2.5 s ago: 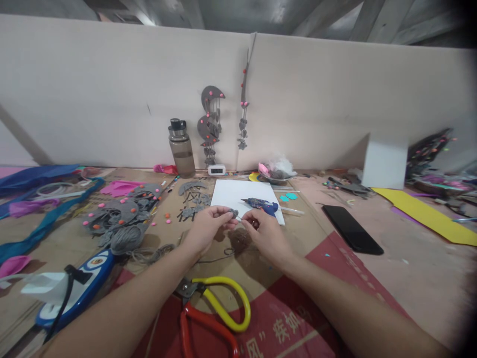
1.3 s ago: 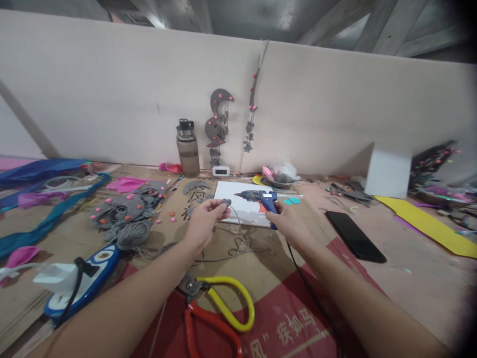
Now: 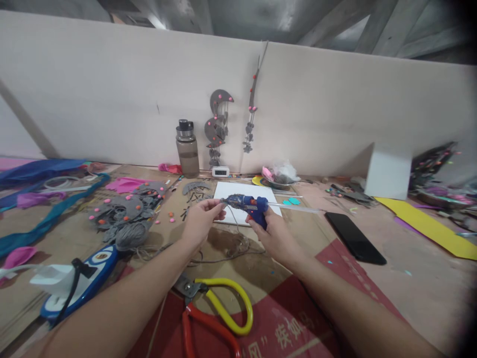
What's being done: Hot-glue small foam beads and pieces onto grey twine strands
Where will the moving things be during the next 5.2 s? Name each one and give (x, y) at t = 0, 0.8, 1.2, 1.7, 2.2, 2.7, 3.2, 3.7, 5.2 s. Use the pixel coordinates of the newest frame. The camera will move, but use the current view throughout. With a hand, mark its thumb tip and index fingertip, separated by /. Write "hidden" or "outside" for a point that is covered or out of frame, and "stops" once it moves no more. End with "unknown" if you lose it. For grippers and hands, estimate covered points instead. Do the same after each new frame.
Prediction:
blue hot glue gun: (251, 205) (251, 205) (258, 199) (264, 209) stops
small grey foam piece on twine: (223, 202) (224, 202) (220, 201) (231, 209) (242, 218) (243, 218) (245, 219) (244, 220) (244, 224)
left hand: (227, 204)/(224, 204) (226, 204)/(223, 203) (224, 203)/(219, 202) (231, 210)/(228, 211) (236, 222)/(237, 222) (242, 219)/(241, 217) (243, 219)/(243, 219) (242, 220)/(240, 221) (244, 222)/(245, 225)
right hand: (251, 219)/(250, 214) (252, 220)/(250, 213) (258, 215)/(256, 212) (267, 212)/(274, 217) (243, 222)/(248, 217) (246, 221)/(248, 224) (246, 220)/(251, 226) (245, 223)/(250, 228) (247, 226)/(248, 230)

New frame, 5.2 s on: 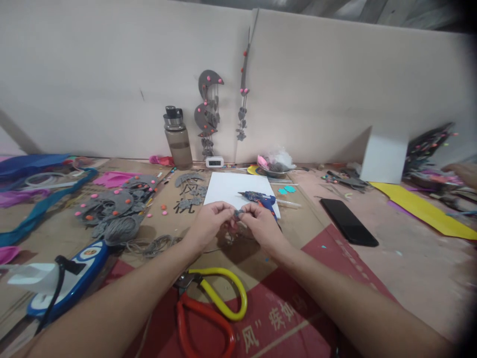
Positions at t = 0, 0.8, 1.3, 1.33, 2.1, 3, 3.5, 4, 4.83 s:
blue hot glue gun: (260, 199) (260, 199) (260, 199) (260, 199) (260, 199) (260, 199) (257, 200) (259, 195) (237, 198)
small grey foam piece on twine: (237, 214) (239, 210) (232, 207) (230, 206) (199, 187) (207, 178) (189, 183) (213, 192) (212, 191)
left hand: (237, 211)/(238, 214) (240, 211)/(239, 212) (232, 208)/(230, 209) (230, 207)/(229, 208) (200, 186)/(198, 188) (207, 179)/(208, 181) (190, 181)/(187, 187) (213, 192)/(213, 196) (212, 192)/(212, 196)
right hand: (240, 215)/(241, 219) (242, 212)/(243, 216) (237, 216)/(235, 215) (236, 217)/(234, 215) (254, 202)/(255, 207) (226, 236)/(219, 236) (261, 191)/(259, 200) (267, 206)/(268, 203) (240, 214)/(238, 206)

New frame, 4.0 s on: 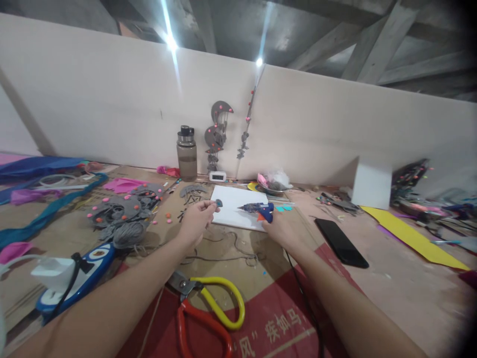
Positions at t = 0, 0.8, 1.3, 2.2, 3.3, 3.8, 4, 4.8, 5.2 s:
blue hot glue gun: (259, 210) (241, 210) (241, 211) (242, 210) (250, 202) (245, 205) (246, 207) (248, 211) (248, 211)
small grey foam piece on twine: (218, 204) (218, 202) (219, 203) (219, 203) (216, 204) (217, 205) (220, 205) (223, 203) (232, 208)
left hand: (218, 203)/(218, 207) (218, 203)/(216, 208) (219, 204)/(219, 208) (219, 205)/(219, 209) (216, 206)/(215, 209) (218, 205)/(216, 210) (220, 206)/(218, 211) (221, 206)/(220, 207) (227, 210)/(226, 210)
right hand: (266, 221)/(266, 218) (243, 225)/(240, 218) (242, 226)/(240, 219) (243, 226)/(240, 218) (248, 211)/(251, 211) (247, 210)/(254, 216) (247, 209)/(253, 214) (230, 220)/(236, 208) (231, 219)/(238, 210)

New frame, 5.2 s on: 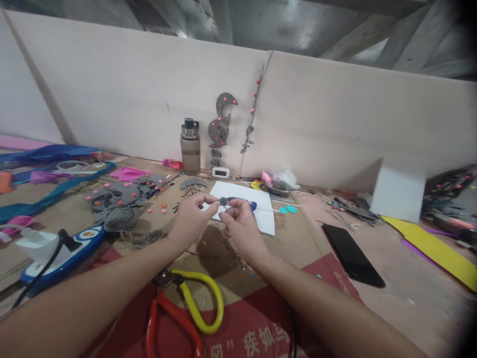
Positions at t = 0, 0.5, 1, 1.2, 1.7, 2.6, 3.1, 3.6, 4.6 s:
blue hot glue gun: (248, 205) (248, 205) (248, 205) (248, 205) (248, 205) (248, 205) (234, 202) (242, 201) (230, 191)
small grey foam piece on twine: (224, 202) (225, 207) (224, 211) (224, 213) (225, 215) (216, 209) (200, 191) (207, 193) (203, 190)
left hand: (218, 203)/(218, 204) (220, 207)/(220, 211) (221, 212)/(221, 215) (220, 214)/(221, 217) (222, 214)/(225, 217) (215, 209)/(215, 212) (205, 194)/(202, 196) (207, 193)/(204, 197) (204, 193)/(199, 195)
right hand: (221, 213)/(230, 205) (231, 206)/(232, 211) (229, 209)/(230, 212) (229, 210)/(226, 208) (229, 212)/(227, 215) (226, 214)/(223, 216) (236, 205)/(235, 206) (249, 213)/(251, 213) (234, 210)/(232, 197)

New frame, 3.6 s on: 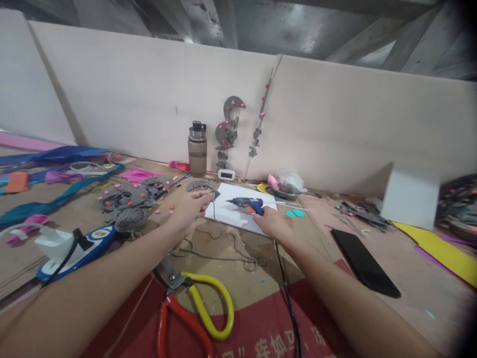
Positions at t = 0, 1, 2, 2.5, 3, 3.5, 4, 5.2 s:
blue hot glue gun: (250, 204) (239, 193) (250, 199) (246, 205) (252, 207) stops
small grey foam piece on twine: (215, 195) (212, 192) (211, 194) (223, 204) (231, 208) (230, 211) (234, 214) (229, 216)
left hand: (216, 195)/(212, 198) (212, 195)/(208, 197) (214, 196)/(208, 197) (222, 208)/(221, 205) (230, 210)/(227, 209) (232, 212)/(227, 214) (236, 216)/(234, 218) (227, 218)/(226, 221)
right hand: (256, 216)/(258, 215) (243, 212)/(241, 199) (249, 212)/(253, 209) (246, 205)/(251, 206) (235, 212)/(237, 216) (235, 212)/(238, 219) (239, 213)/(238, 217) (234, 216)/(230, 215)

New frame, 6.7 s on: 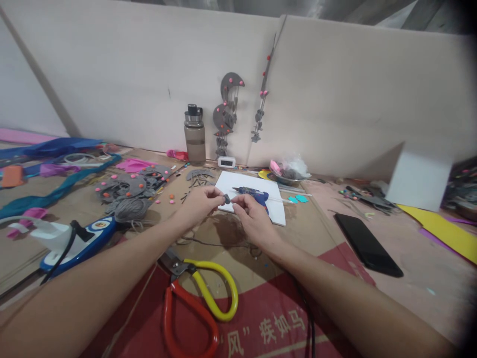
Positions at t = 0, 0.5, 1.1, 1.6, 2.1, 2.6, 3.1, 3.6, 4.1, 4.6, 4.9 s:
blue hot glue gun: (254, 194) (254, 194) (254, 194) (254, 194) (252, 194) (253, 198) (265, 186) (262, 189) (263, 192) (268, 183) (263, 185)
small grey foam piece on twine: (227, 199) (234, 203) (228, 201) (203, 179) (205, 181) (213, 188) (214, 189) (213, 191) (219, 202) (220, 190) (215, 179)
white work board: (250, 196) (250, 196) (250, 196) (250, 196) (250, 196) (250, 196) (250, 196) (250, 196) (242, 200) (238, 203) (238, 203)
left hand: (226, 200)/(225, 202) (233, 205)/(232, 206) (226, 203)/(226, 204) (204, 180)/(201, 181) (206, 181)/(203, 183) (212, 189)/(213, 190) (214, 189)/(213, 192) (213, 191)/(213, 194) (216, 206)/(218, 208) (218, 191)/(218, 194) (214, 179)/(215, 182)
right hand: (235, 205)/(232, 203) (238, 203)/(237, 205) (237, 204)/(235, 201) (223, 225)/(216, 223) (254, 199)/(258, 194) (260, 209)/(264, 199) (267, 207)/(266, 194) (261, 206)/(258, 197) (263, 207)/(263, 203) (265, 202)/(262, 194) (260, 204)/(256, 197)

